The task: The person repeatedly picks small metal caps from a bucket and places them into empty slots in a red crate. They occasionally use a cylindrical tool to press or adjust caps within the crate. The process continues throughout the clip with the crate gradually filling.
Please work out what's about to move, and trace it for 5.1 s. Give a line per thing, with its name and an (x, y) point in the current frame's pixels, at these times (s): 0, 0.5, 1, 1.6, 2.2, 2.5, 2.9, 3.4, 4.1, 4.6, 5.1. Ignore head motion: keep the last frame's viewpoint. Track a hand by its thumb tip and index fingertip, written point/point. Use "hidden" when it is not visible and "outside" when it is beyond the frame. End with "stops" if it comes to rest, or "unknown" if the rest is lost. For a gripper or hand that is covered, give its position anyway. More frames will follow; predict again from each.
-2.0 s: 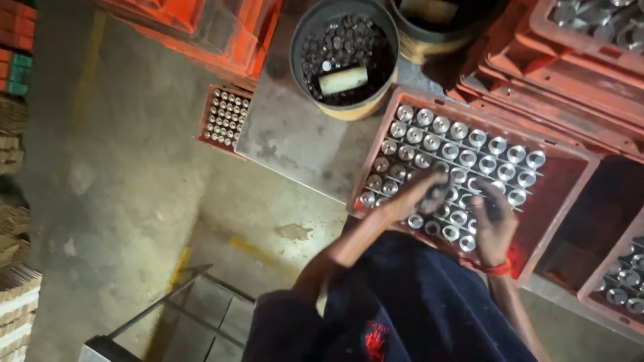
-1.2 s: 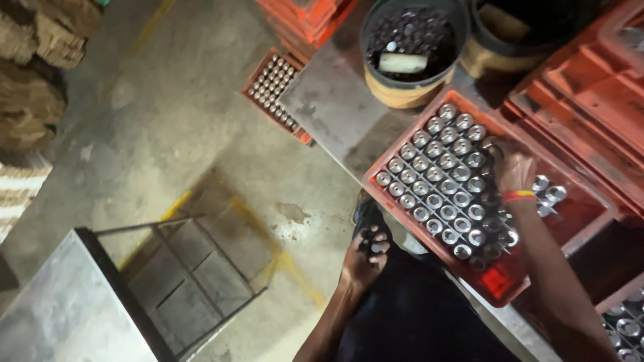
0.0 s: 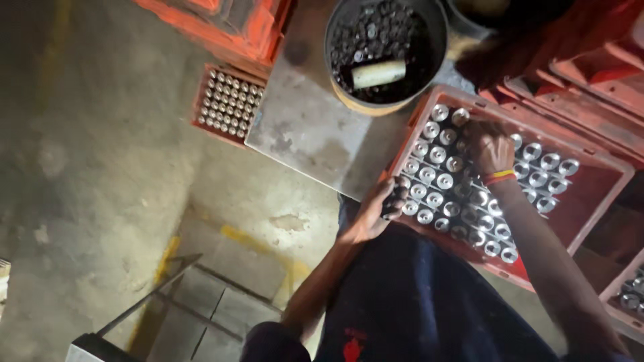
handful of small dark caps: (394, 199) (424, 203) (394, 192) (397, 196) (393, 190) (418, 204) (401, 205) (418, 197) (399, 209) (387, 204) (400, 187)
left hand: (390, 179)/(400, 184) (428, 190)/(429, 179) (397, 174)/(407, 168) (396, 176)/(405, 179) (389, 166)/(399, 175) (420, 185)/(419, 183) (397, 185)/(405, 195) (421, 189)/(426, 181) (396, 189)/(408, 178) (366, 182)/(403, 172) (368, 156)/(420, 152)
right hand: (477, 131)/(474, 127) (433, 199)/(433, 189) (461, 115)/(455, 109) (440, 163)/(443, 157) (444, 124)/(451, 117) (425, 206)/(424, 195) (477, 148)/(474, 145) (445, 177)/(455, 164) (427, 198)/(423, 187) (463, 141)/(456, 137) (452, 141)/(444, 134)

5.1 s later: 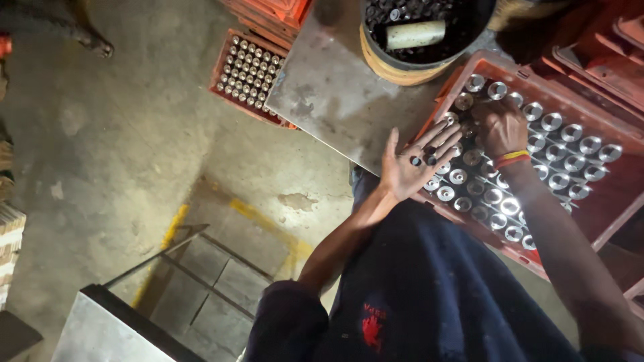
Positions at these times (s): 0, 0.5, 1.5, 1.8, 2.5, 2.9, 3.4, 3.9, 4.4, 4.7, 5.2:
handful of small dark caps: (423, 159) (426, 180) (398, 154) (424, 178) (407, 179) hidden hidden hidden hidden hidden hidden
left hand: (392, 123)/(448, 124) (397, 150)/(441, 152) (373, 129)/(423, 124) (410, 149)/(454, 159) (387, 141)/(445, 148) (419, 140)/(469, 144) (367, 148)/(416, 143) (359, 142)/(408, 128) (351, 155)/(399, 138) (349, 158)/(397, 142) (340, 168)/(382, 152)
right hand: (482, 118)/(474, 110) (428, 203)/(429, 184) (471, 102)/(469, 97) (455, 166)/(455, 147) (486, 142)/(481, 137) (442, 184)/(447, 170) (481, 169)/(477, 160) (472, 169)/(440, 151) (459, 159)/(431, 150) (464, 158)/(438, 147) (469, 188)/(475, 178)

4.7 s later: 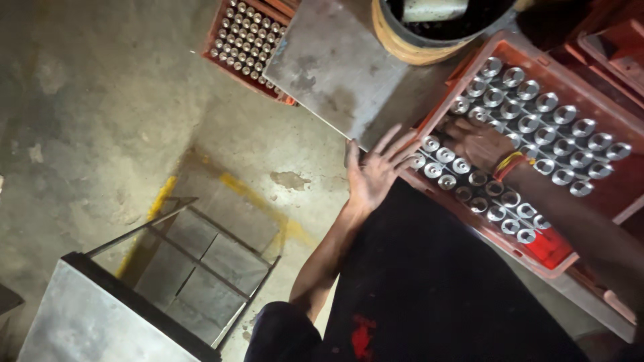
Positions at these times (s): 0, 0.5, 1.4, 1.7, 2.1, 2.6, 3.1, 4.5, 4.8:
left hand: (350, 139)/(401, 125) (340, 149)/(385, 135) (392, 112)/(419, 107) outside outside outside outside (390, 144)/(407, 149) (409, 146)/(421, 156)
right hand: (467, 147)/(442, 134) (469, 178)/(476, 169) (444, 176)/(445, 174) (472, 167)/(476, 165) (502, 196)/(508, 193) (506, 208)/(511, 207) (507, 216)/(512, 216) (441, 189)/(441, 179) (445, 193)/(442, 177)

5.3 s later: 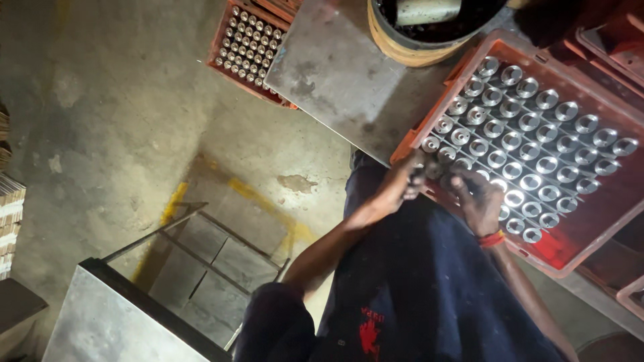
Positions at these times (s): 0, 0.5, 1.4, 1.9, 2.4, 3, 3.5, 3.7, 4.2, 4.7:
handful of small dark caps: (416, 178) (404, 174) (414, 176) (412, 164) (435, 167) (411, 166) (417, 160) (405, 166) (427, 174) (402, 166)
left hand: (419, 148)/(432, 165) (407, 154)/(420, 151) (415, 149)/(425, 156) (407, 144)/(422, 147) (443, 158)/(450, 147) (411, 141)/(422, 153) (415, 140)/(426, 144) (404, 144)/(411, 149) (433, 158)/(439, 147) (400, 144)/(410, 152)
right hand: (449, 181)/(454, 168) (436, 175)/(442, 161) (440, 171)/(455, 147) (470, 148)/(472, 142) (453, 172)/(457, 153) (476, 123)/(473, 116) (459, 136)/(468, 123) (464, 109)/(459, 105) (436, 167)/(433, 160) (451, 129)/(445, 119)

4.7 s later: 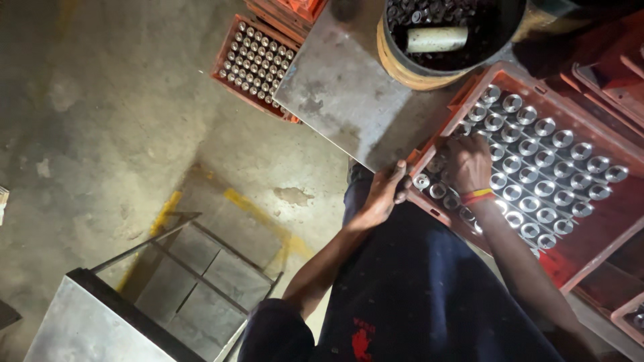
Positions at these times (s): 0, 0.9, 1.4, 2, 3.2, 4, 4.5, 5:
handful of small dark caps: hidden hidden hidden hidden (407, 197) (410, 174) (511, 156) hidden
left hand: (401, 163)/(411, 171) (393, 163)/(399, 167) outside outside (401, 180)/(411, 190) (394, 147)/(437, 147) (397, 181)/(416, 143) (367, 162)/(375, 133)
right hand: (451, 151)/(445, 141) (419, 186)/(426, 166) (526, 220)/(547, 207) (503, 226)/(522, 217) (439, 197)/(442, 187) (472, 190)/(460, 182) (540, 142)/(537, 137) outside

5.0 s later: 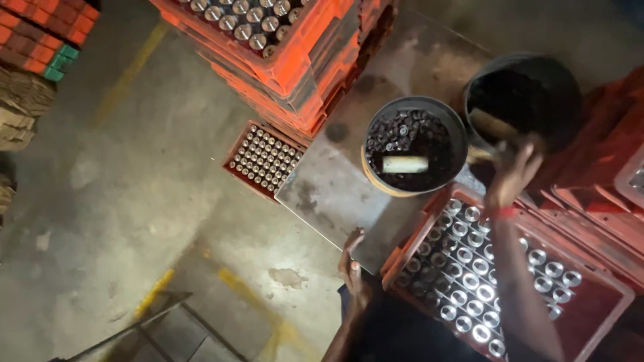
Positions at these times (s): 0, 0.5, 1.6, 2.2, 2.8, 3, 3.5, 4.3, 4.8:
cream cylindrical pressing tool: (493, 126) (520, 116) outside outside outside (522, 348) (540, 332) (573, 328) (588, 316)
left hand: (355, 261)/(362, 233) (372, 242)/(373, 231) (397, 229)/(370, 216) (399, 228)/(368, 216) (404, 232)/(373, 219) (404, 233)/(375, 218) (402, 234)/(375, 222) (404, 238)/(377, 225) (402, 242)/(377, 226)
right hand: (522, 140)/(523, 137) (529, 106)/(525, 110) outside (510, 356)/(537, 341) (501, 360)/(515, 349) (511, 337)/(527, 330) (533, 328)/(558, 318) (566, 327)/(596, 311) (577, 306)/(615, 299)

